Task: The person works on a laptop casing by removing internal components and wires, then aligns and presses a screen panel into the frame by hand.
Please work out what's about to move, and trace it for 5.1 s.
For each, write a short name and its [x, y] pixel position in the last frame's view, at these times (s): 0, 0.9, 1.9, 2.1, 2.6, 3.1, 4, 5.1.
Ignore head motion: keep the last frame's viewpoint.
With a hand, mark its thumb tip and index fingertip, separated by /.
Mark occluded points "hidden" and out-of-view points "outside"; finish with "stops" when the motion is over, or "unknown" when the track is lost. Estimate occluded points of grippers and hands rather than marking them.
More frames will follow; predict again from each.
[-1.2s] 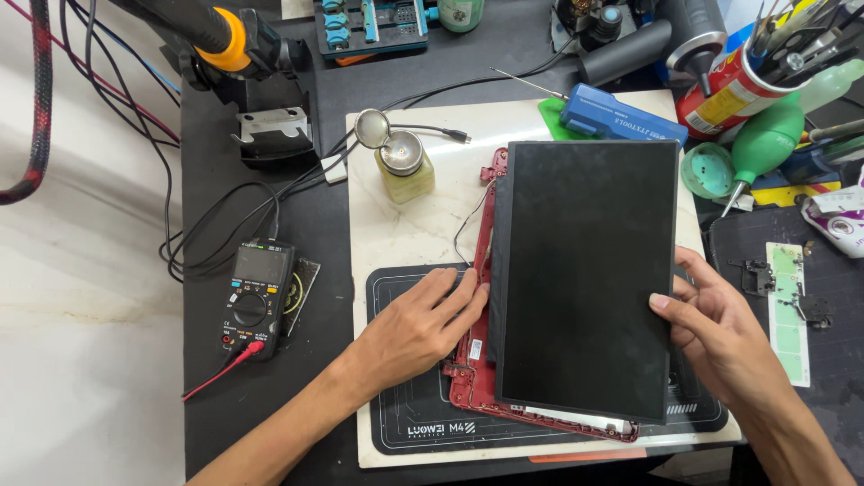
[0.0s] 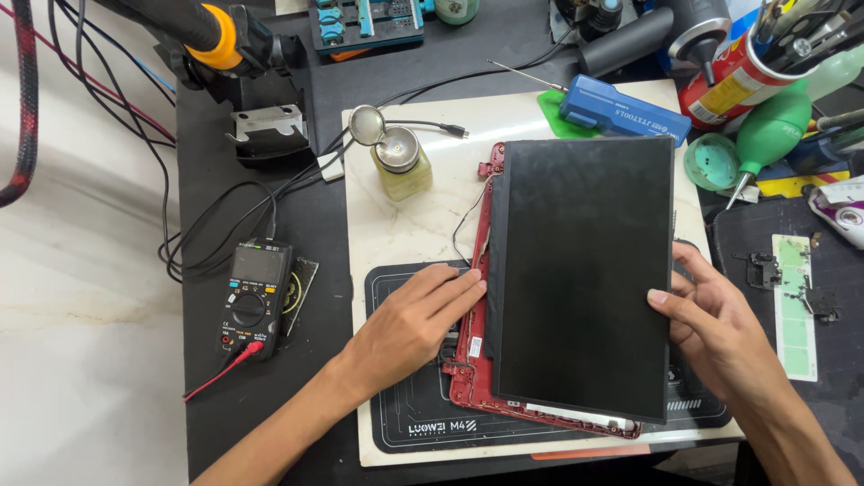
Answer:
black laptop screen panel: [581, 278] [575, 277] [578, 288] [588, 290] [579, 284] [576, 297] [569, 285] [566, 290]
left hand: [442, 317]/[479, 283] [438, 316]/[475, 283] [431, 290]/[473, 266] [435, 286]/[475, 259] [447, 297]/[472, 261] [435, 289]/[477, 257] [450, 295]/[469, 275] [446, 294]/[487, 261]
right hand: [654, 297]/[641, 250] [647, 295]/[637, 249] [652, 305]/[639, 263] [664, 304]/[654, 262] [653, 303]/[642, 257] [646, 314]/[636, 271] [638, 308]/[651, 244] [626, 314]/[656, 244]

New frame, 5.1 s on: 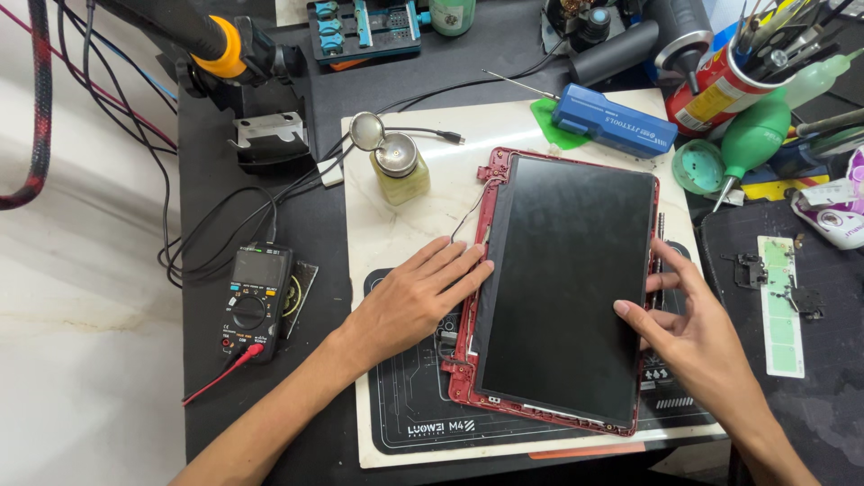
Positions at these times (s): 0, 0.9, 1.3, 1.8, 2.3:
black laptop screen panel: [564, 289] [559, 276] stops
left hand: [447, 292]/[487, 259] [442, 287]/[487, 257] [431, 280]/[485, 252] stops
right hand: [623, 311]/[651, 243] [623, 309]/[651, 248] [648, 326]/[631, 292] [664, 328]/[643, 286] [650, 315]/[646, 267]

